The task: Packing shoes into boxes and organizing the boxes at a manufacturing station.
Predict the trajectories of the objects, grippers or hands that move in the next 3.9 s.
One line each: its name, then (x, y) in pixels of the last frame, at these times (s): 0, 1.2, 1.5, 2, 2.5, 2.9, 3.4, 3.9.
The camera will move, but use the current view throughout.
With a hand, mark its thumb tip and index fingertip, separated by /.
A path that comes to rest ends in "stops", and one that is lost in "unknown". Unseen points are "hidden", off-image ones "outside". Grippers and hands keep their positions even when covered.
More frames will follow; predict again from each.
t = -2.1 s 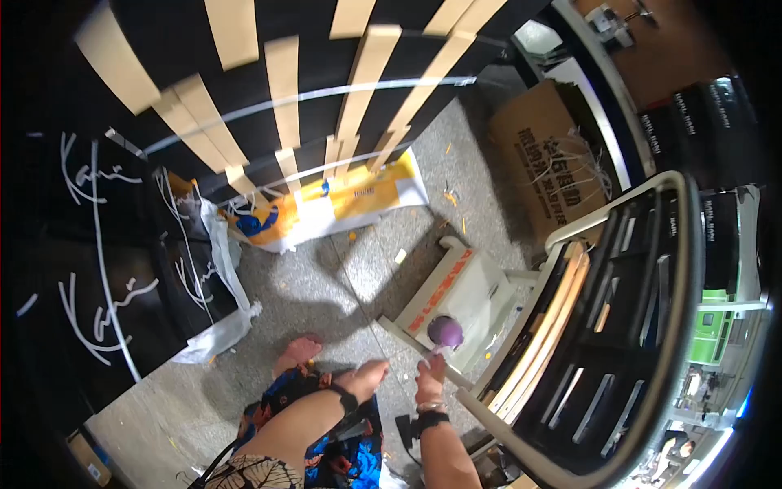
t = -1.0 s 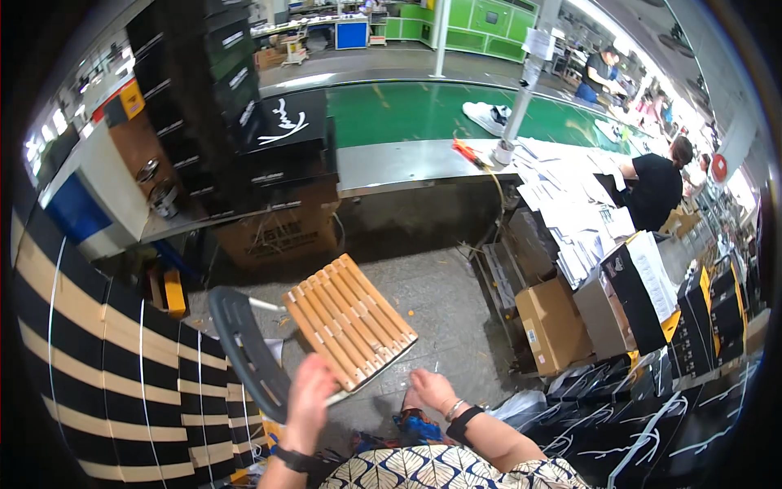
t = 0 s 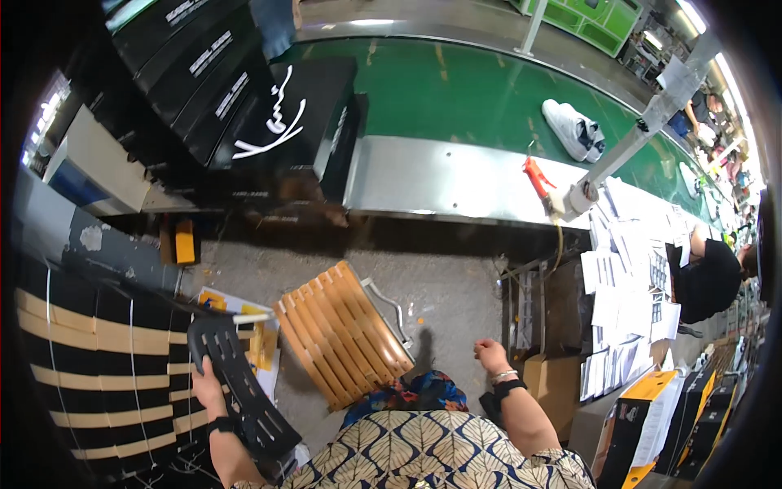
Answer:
black Karl Kani shoe box: (291, 116) (291, 116) (291, 116) (334, 88) (479, 76) (508, 80) (517, 90) (514, 87)
black and white barcode label: hidden hidden hidden hidden hidden (580, 119) (573, 80) (559, 88)
left hand: (205, 357)/(201, 371) (332, 226)/(285, 204) (303, 211)/(290, 189) (283, 115)/(252, 93) (488, 40)/(474, 19) (545, 68)/(539, 59) (558, 74)/(548, 72) (554, 83)/(545, 84)
right hand: (475, 346)/(474, 346) (496, 259)/(498, 264) (479, 215)/(475, 220) (562, 161)/(556, 161) (594, 155)/(582, 157) (597, 126)/(581, 121) (583, 91)/(584, 82) (568, 89)/(574, 78)

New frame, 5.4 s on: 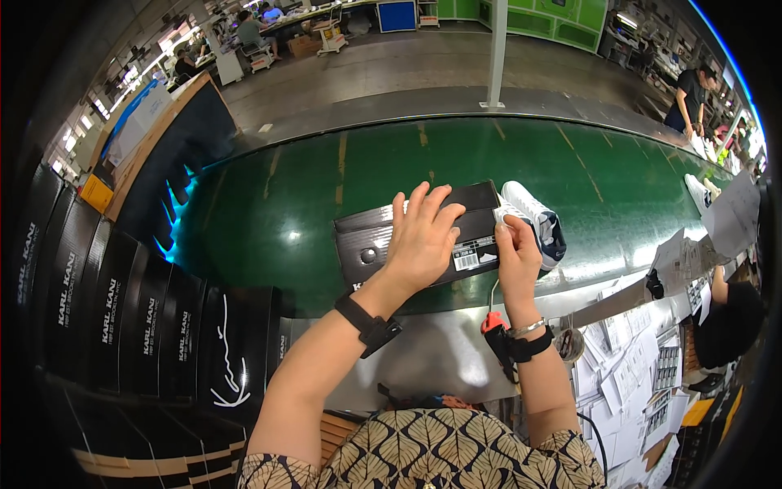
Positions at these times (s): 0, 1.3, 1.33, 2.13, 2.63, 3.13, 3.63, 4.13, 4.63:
black Karl Kani shoe box: (418, 238) (410, 302) (410, 301) (407, 229) stops
pair of white and navy sneakers: (534, 224) (534, 224) (534, 224) (534, 224) (500, 225) (493, 229) (493, 234) (452, 206) (308, 247)
red air blow gun: (492, 324) (502, 314) (508, 308) (537, 306) (548, 314) (534, 322) (529, 333) (488, 330) (471, 266)
left hand: (461, 237)/(459, 210) (414, 382)/(442, 362) (413, 380)/(440, 360) (414, 300)/(428, 272) (509, 280)/(508, 253) (520, 279)/(502, 266) (508, 283)/(488, 271) (353, 184)/(387, 185) (226, 254)/(255, 225)
right hand: (494, 230)/(507, 215) (502, 332)/(509, 307) (507, 325)/(517, 301) (534, 309)/(541, 302) (534, 321)/(540, 312) (519, 329)/(529, 317) (513, 339)/(524, 325) (469, 341)/(477, 319) (449, 290)/(457, 273)

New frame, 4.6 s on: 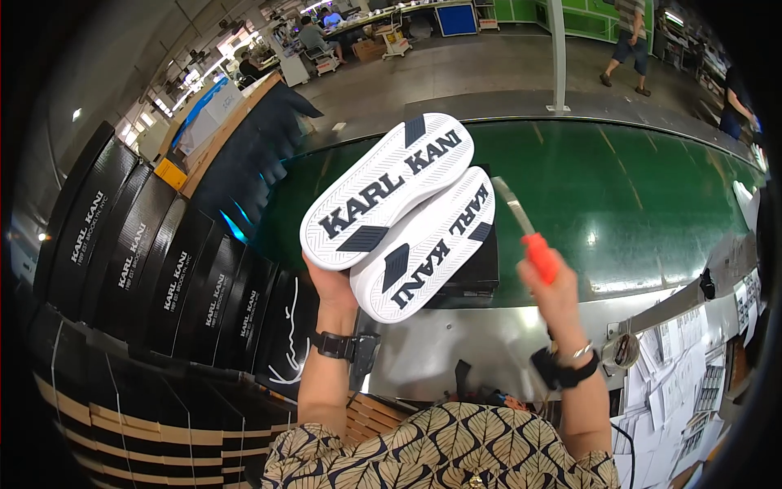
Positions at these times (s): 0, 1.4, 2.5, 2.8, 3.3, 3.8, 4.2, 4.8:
pair of white and navy sneakers: (401, 218) (487, 183) (510, 238) stops
red air blow gun: (539, 257) (492, 320) outside outside (569, 479) (553, 439) (527, 403) (515, 402)
left hand: (306, 235)/(336, 210) (436, 227)/(420, 196) (465, 380)/(476, 364) (465, 384)/(474, 368) (461, 378)/(472, 363) (463, 364)/(470, 353) (452, 368)/(466, 367) (444, 368)/(456, 356)
right hand: (517, 280)/(525, 265) (487, 331)/(492, 319) outside outside outside/(542, 467) (535, 465)/(532, 437) (516, 424)/(526, 409) (506, 422)/(512, 406)

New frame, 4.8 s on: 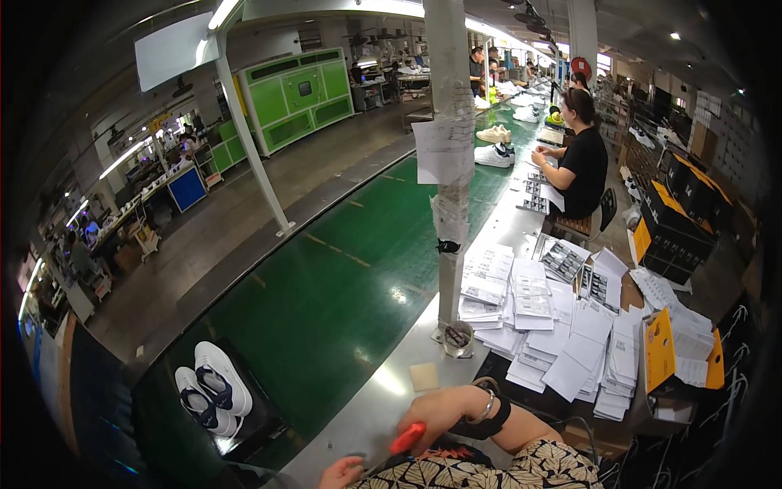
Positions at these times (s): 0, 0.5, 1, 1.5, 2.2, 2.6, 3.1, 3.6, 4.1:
red air blow gun: (408, 439) (462, 453) (446, 461) (436, 471) (382, 453) (379, 447) (384, 447) (382, 456) (379, 421)
left hand: (360, 470)/(359, 456) (370, 475)/(374, 458) (373, 478)/(375, 460) (378, 471)/(370, 464) (335, 461)/(347, 459) (332, 463)/(342, 465) (340, 463)/(347, 467) (345, 461)/(349, 465) (352, 468)/(353, 468)
right hand: (418, 454)/(412, 443) (480, 475)/(445, 468) (461, 483)/(429, 476) outside/(421, 487) (397, 466)/(387, 455) (392, 460)/(388, 448) (395, 460)/(391, 447) (395, 468)/(389, 458) (381, 433)/(379, 421)

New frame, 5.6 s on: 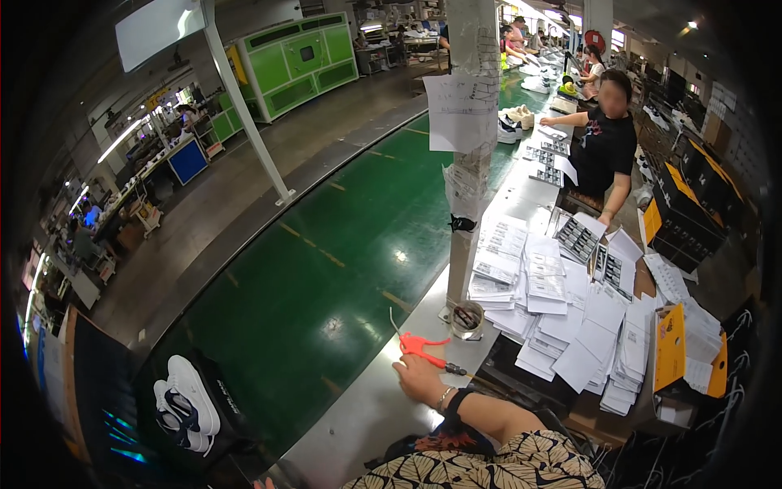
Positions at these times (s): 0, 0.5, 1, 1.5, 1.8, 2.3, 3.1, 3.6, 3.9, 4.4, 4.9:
left hand: outside/(266, 479) outside/(250, 482) stops
right hand: (403, 377)/(397, 365) (424, 414)/(421, 395) (429, 424)/(425, 391) (431, 428)/(422, 392) (427, 430)/(418, 395) (424, 427)/(415, 398) (423, 422)/(413, 396) stops

